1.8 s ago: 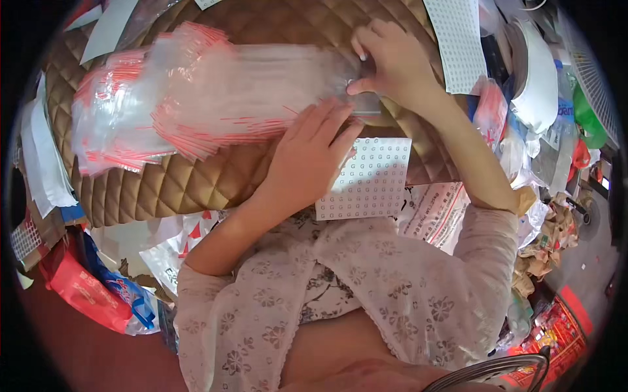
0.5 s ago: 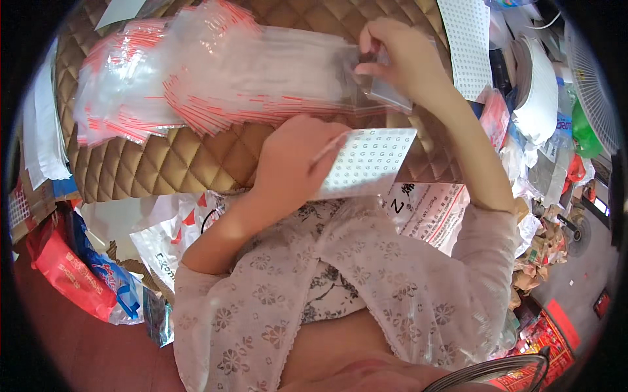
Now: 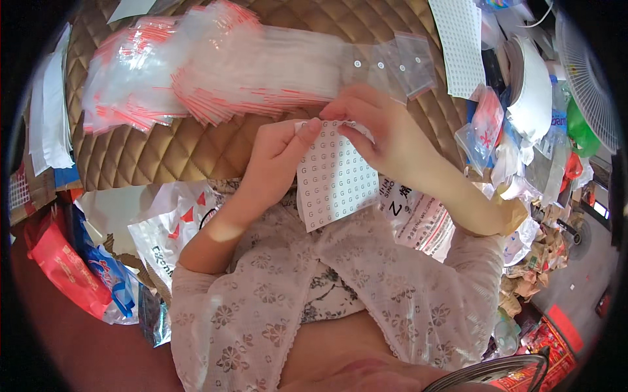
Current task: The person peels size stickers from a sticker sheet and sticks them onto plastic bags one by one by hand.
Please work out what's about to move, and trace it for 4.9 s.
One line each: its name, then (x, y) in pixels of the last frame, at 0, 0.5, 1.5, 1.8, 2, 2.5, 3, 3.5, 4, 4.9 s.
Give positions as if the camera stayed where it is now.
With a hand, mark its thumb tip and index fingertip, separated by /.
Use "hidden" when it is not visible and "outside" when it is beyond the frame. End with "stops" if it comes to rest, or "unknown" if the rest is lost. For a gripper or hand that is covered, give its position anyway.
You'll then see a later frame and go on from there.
white sheet of G size stickers: (336, 172) (355, 154) (354, 152) (345, 156) (342, 183) (330, 177) (350, 149) (362, 154) (335, 156) (318, 167)
small clear zip bag: (355, 67) (343, 79) hidden hidden hidden hidden hidden hidden hidden hidden
small clear zip bag: hidden hidden hidden hidden (335, 63) (335, 63) (328, 77) hidden hidden hidden
left hand: (319, 124)/(326, 147) (323, 126)/(327, 100) (329, 128)/(330, 105) (313, 137)/(320, 127) (324, 146)/(327, 150) (291, 133)/(304, 138) (313, 124)/(320, 108) (321, 133)/(333, 111) (280, 110)/(285, 116) (314, 126)/(316, 122)
right hand: (342, 131)/(332, 117) (333, 61)/(329, 45) (331, 63)/(335, 51) (340, 90)/(336, 73) (331, 142)/(327, 128) (319, 139)/(306, 127) (319, 60)/(317, 45) (328, 64)/(334, 44) (363, 132)/(367, 120) (356, 132)/(354, 119)

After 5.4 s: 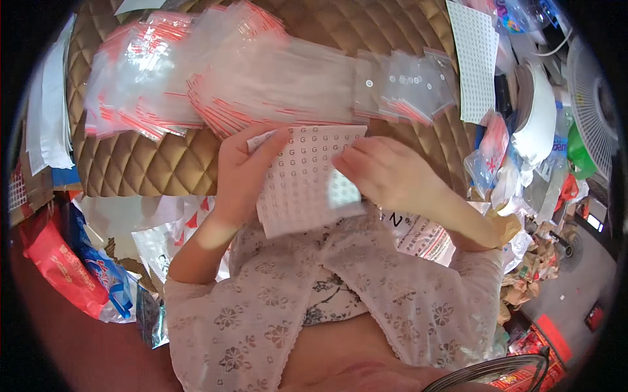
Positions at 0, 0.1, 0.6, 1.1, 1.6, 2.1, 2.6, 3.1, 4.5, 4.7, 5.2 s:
white sheet of G size stickers: (309, 178) (323, 172) (353, 179) (350, 173) (344, 189) (324, 192) (344, 169) (345, 175) (333, 200) (320, 202) (325, 183)
small clear zip bag: (369, 84) (369, 84) (355, 98) hidden hidden hidden hidden hidden hidden hidden hidden
left hand: (286, 137)/(293, 135) (293, 148)/(294, 133) (328, 149)/(340, 121) (328, 139)/(330, 115) (327, 154)/(325, 141) (304, 134)/(314, 146) (314, 141)/(317, 118) (320, 147)/(322, 124) (304, 156)/(320, 162) (288, 157)/(306, 162) (303, 144)/(304, 125)
right hand: (357, 172)/(345, 161) (356, 142)/(352, 128) (337, 92)/(334, 63) (341, 49)/(343, 24) (352, 140)/(343, 120) (341, 155)/(325, 143) (323, 73)/(312, 55) (317, 79)/(308, 60) (325, 160)/(319, 149) (319, 159)/(313, 159) (332, 57)/(328, 38)

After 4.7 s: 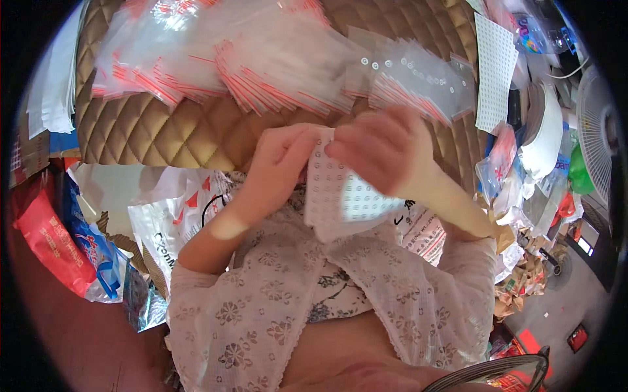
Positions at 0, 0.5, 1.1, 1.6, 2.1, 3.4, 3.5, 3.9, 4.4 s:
white sheet of G size stickers: (343, 188) (345, 170) (345, 156) (354, 181) (339, 167) (331, 167) (331, 170) (332, 163) (336, 174)
small clear zip bag: hidden hidden (351, 71) (351, 71) (351, 71) (340, 77) (345, 86) hidden hidden
left hand: (314, 138)/(331, 146) (326, 129)/(330, 109) (295, 109)/(296, 108) (347, 138)/(348, 127) (336, 115)/(335, 109) (319, 126)/(325, 103) (323, 129)/(329, 106) (317, 123)/(323, 100) (316, 140)/(312, 129)
right hand: (347, 143)/(343, 142) (364, 47)/(365, 28) (373, 139)/(377, 116) (394, 145)/(393, 139) (390, 132)/(382, 117) (334, 60)/(332, 42) (329, 65)/(329, 48) (331, 32)/(335, 14) (346, 102)/(336, 84)

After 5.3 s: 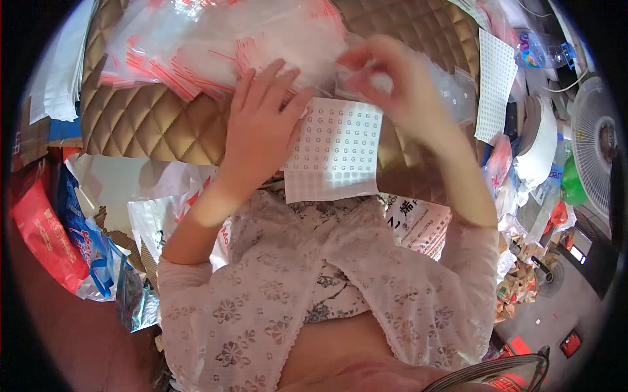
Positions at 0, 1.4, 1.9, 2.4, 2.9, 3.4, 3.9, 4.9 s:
white sheet of G size stickers: (334, 149) (344, 174) (337, 192) (354, 158) (344, 161) (361, 185) (366, 192) (328, 171)
left hand: (298, 109)/(304, 87) (322, 143)/(328, 124) (306, 131)/(324, 133) (320, 125)/(328, 100) (314, 128)/(316, 123) (356, 148)/(352, 136) (363, 151)/(365, 139) (311, 128)/(318, 108)
right hand: (350, 106)/(341, 77) (354, 69)/(356, 51) (346, 135)/(336, 135) (353, 59)/(363, 41) (369, 145)/(376, 126) (399, 162)/(401, 155) (410, 154)/(412, 146) (354, 67)/(356, 37)

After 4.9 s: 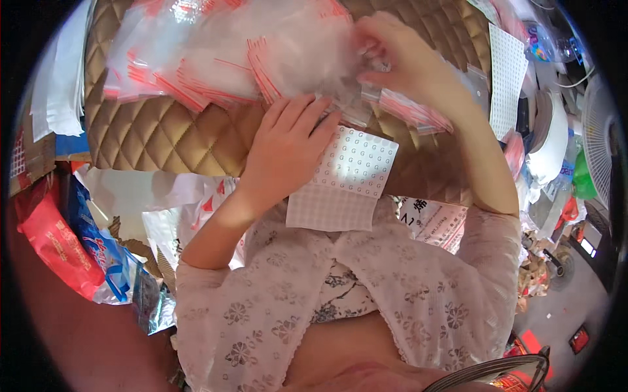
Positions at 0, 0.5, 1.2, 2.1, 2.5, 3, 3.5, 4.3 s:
white sheet of G size stickers: (343, 178) (345, 177) (348, 179) (338, 201) (343, 167) (354, 165) (352, 167) (359, 187)
left hand: (326, 135)/(332, 115) (328, 136)/(336, 113) (331, 135)/(339, 115) (321, 128)/(337, 138) (312, 109)/(318, 93) (322, 116)/(331, 93) (328, 123)/(335, 104) (333, 146)/(339, 134)
right hand: (365, 70)/(367, 39) (345, 69)/(346, 47) (344, 64)/(350, 46) (352, 159)/(343, 133) (352, 114)/(355, 94) (336, 66)/(339, 43) (354, 53)/(359, 40) (349, 121)/(350, 107)

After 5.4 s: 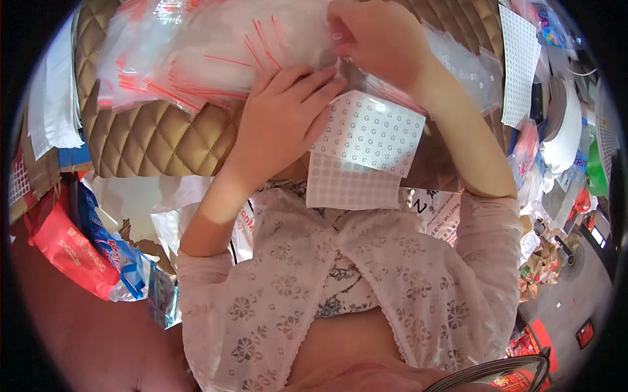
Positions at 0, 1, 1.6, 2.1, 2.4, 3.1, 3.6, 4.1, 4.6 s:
white sheet of G size stickers: (363, 152) (365, 160) (373, 187) (356, 191) (348, 190) (366, 169) (367, 168) (359, 158) (364, 162)
left hand: (322, 108)/(334, 84) (327, 118)/(329, 113) (363, 135)/(363, 128) (353, 129)/(354, 123) (339, 131)/(345, 124) (336, 124)/(347, 101) (339, 122)/(349, 96) (328, 111)/(342, 86) (336, 126)/(352, 103)
right hand: (340, 39)/(346, 26) (390, 145)/(394, 111) (415, 145)/(414, 135) (406, 145)/(402, 129) (398, 151)/(392, 127) (373, 42)/(376, 22) (340, 39)/(338, 26) (342, 35)/(351, 10) (369, 51)/(372, 30)

